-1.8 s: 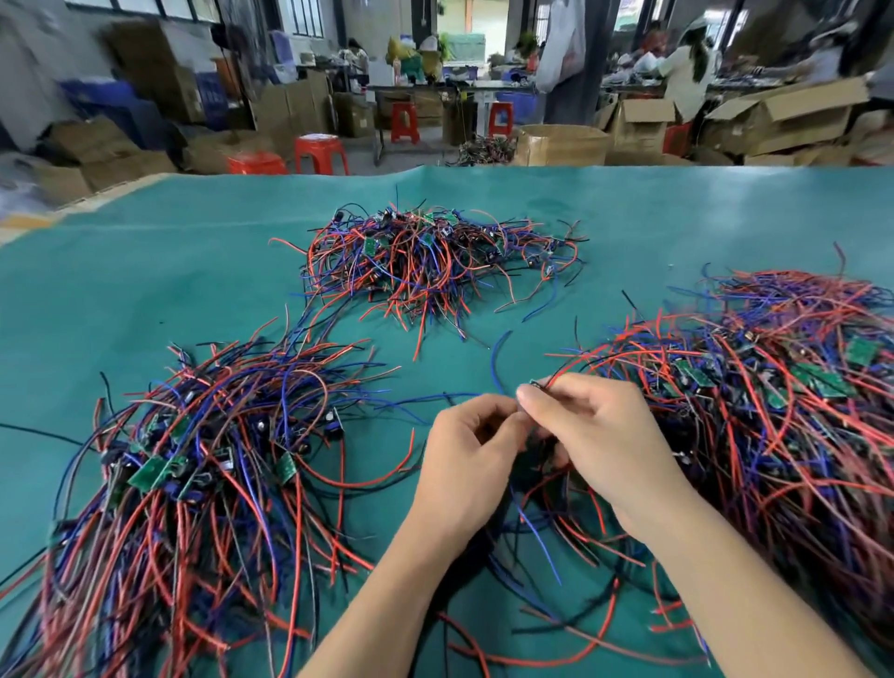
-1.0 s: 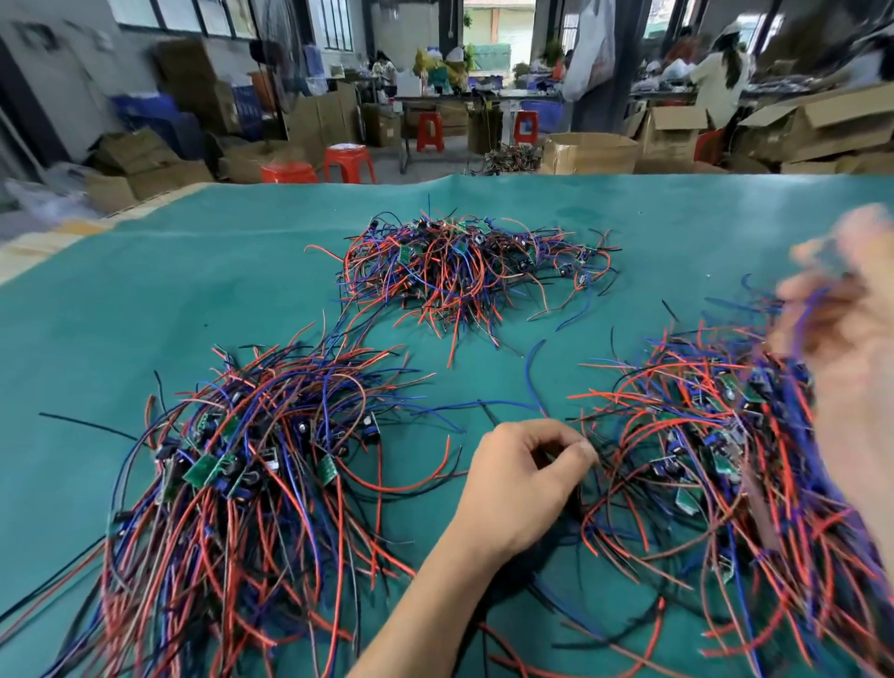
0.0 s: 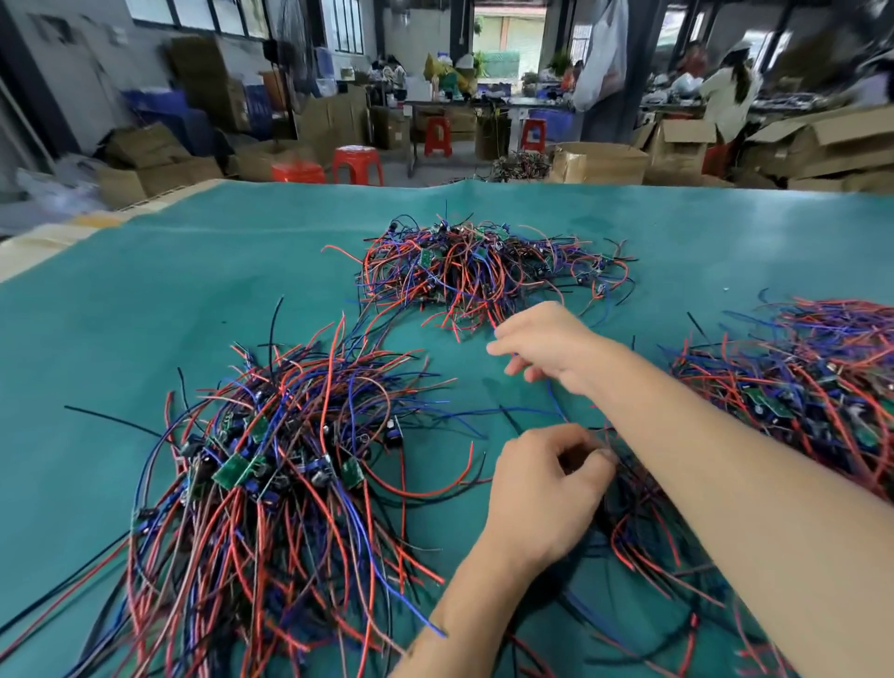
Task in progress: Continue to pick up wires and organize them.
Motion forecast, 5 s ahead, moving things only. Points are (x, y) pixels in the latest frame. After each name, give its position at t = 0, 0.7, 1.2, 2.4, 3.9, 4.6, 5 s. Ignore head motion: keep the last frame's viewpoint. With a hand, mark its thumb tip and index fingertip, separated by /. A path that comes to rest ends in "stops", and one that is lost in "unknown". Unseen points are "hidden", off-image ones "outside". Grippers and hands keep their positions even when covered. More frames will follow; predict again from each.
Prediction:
small circuit board with red, blue and black wires: hidden hidden (515, 323) (588, 428) (587, 422) (818, 271) (343, 422)
left hand: (606, 456)/(609, 467) (549, 410)/(552, 400) (542, 407)/(543, 396) (581, 429)/(598, 462) (586, 431)/(580, 473) (609, 438)/(614, 477) (592, 449)/(595, 483)
right hand: (493, 352)/(499, 343) (536, 368)/(544, 363) (537, 346)/(547, 364) (601, 405)/(603, 423) (586, 413)/(590, 419) (815, 215)/(844, 221) (421, 296)/(430, 316)

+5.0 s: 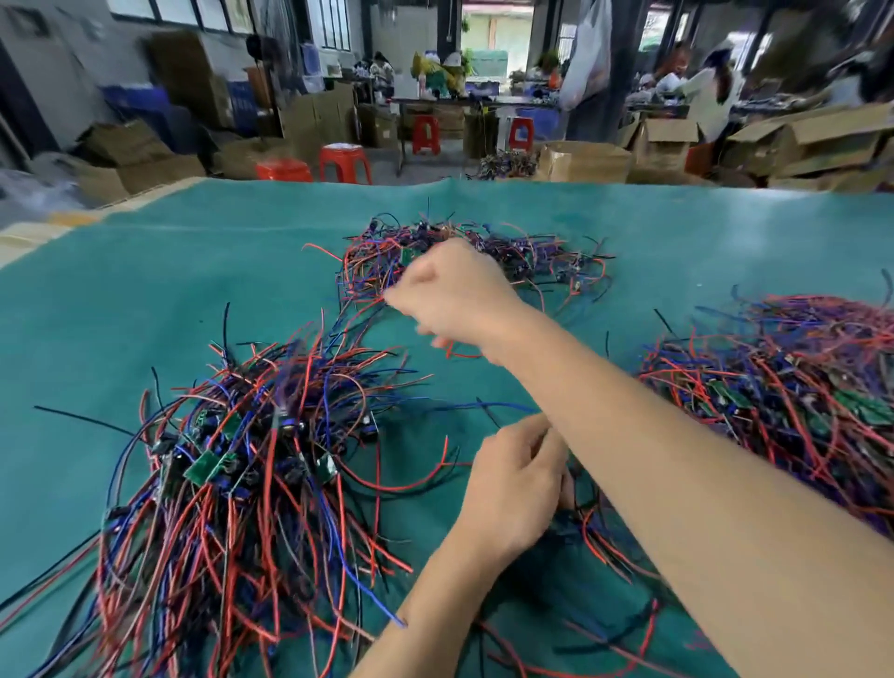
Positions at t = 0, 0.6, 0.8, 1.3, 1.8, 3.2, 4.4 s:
small circuit board with red, blue and black wires: hidden hidden hidden (498, 387) (579, 415) (661, 394) (578, 420)
left hand: (561, 441)/(564, 475) (564, 416)/(558, 471) (563, 417)/(573, 456) (519, 394)/(542, 416) (581, 451)/(600, 454) (526, 386)/(586, 433) (589, 432)/(583, 468)
right hand: (394, 294)/(404, 314) (507, 324)/(519, 331) (507, 323)/(512, 325) (561, 482)/(570, 500) (588, 379)/(580, 379) (663, 417)/(665, 385) (590, 395)/(582, 403)

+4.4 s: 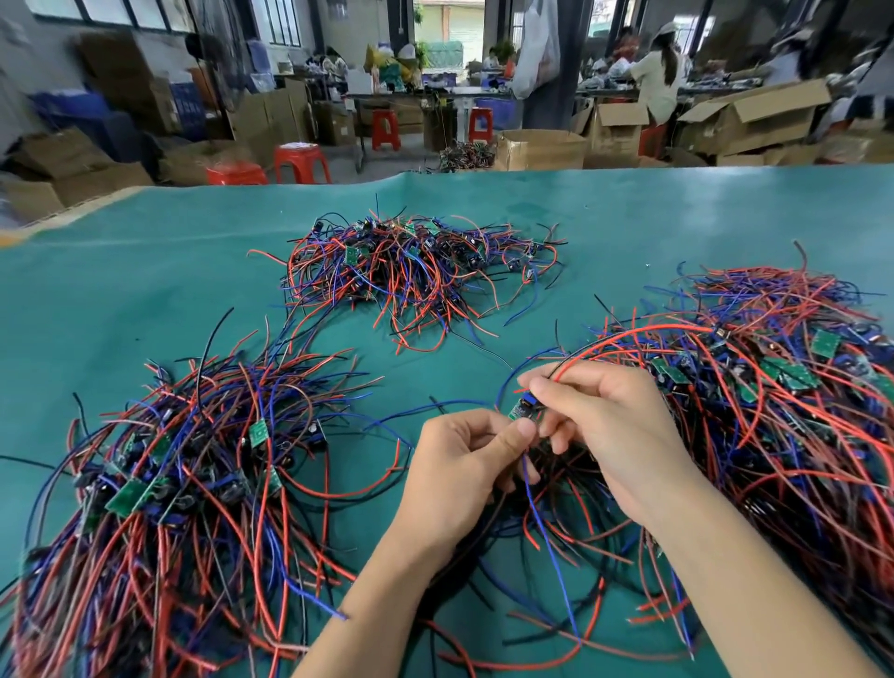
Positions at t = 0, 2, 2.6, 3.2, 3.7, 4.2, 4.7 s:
small circuit board with red, blue and black wires: (528, 408) (236, 445) stops
small circuit board with red, blue and black wires: hidden hidden hidden (453, 356) (571, 375) (587, 399) (546, 423)
left hand: (532, 420)/(528, 456) (532, 452)/(534, 457) (528, 452)/(546, 454) (465, 387)/(490, 404) (521, 435)/(529, 453) (517, 396)/(545, 450) (545, 424)/(543, 460)
right hand: (533, 383)/(524, 392) (325, 330)/(372, 343) (489, 323)/(485, 321) (507, 441)/(499, 447) (577, 365)/(555, 375) (566, 365)/(547, 392) (533, 397)/(525, 410)

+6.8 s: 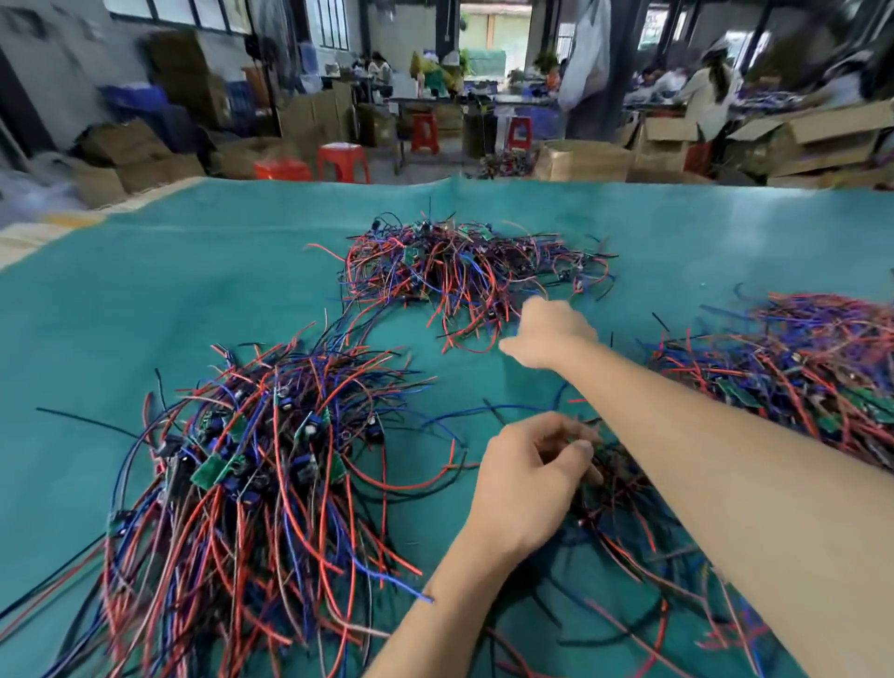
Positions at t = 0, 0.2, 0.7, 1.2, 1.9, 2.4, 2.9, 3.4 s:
small circuit board with red, blue and black wires: hidden hidden (527, 336) (542, 397) (570, 470) (582, 396) (571, 419) (743, 366)
small circuit board with red, blue and black wires: hidden hidden (542, 368) (556, 384) stops
left hand: (582, 448)/(599, 447) (571, 444)/(590, 440) (522, 410)/(534, 396) (550, 403)/(554, 420) (573, 422)/(581, 422) (567, 394)/(600, 409) (575, 423)/(578, 456) (585, 436)/(605, 472)
right hand: (391, 369)/(418, 362) (514, 339)/(533, 342) (576, 373)/(587, 388) (560, 498)/(581, 498) (593, 390)/(593, 419) (586, 392)/(585, 403) (571, 403)/(563, 414) (743, 343)/(735, 350)

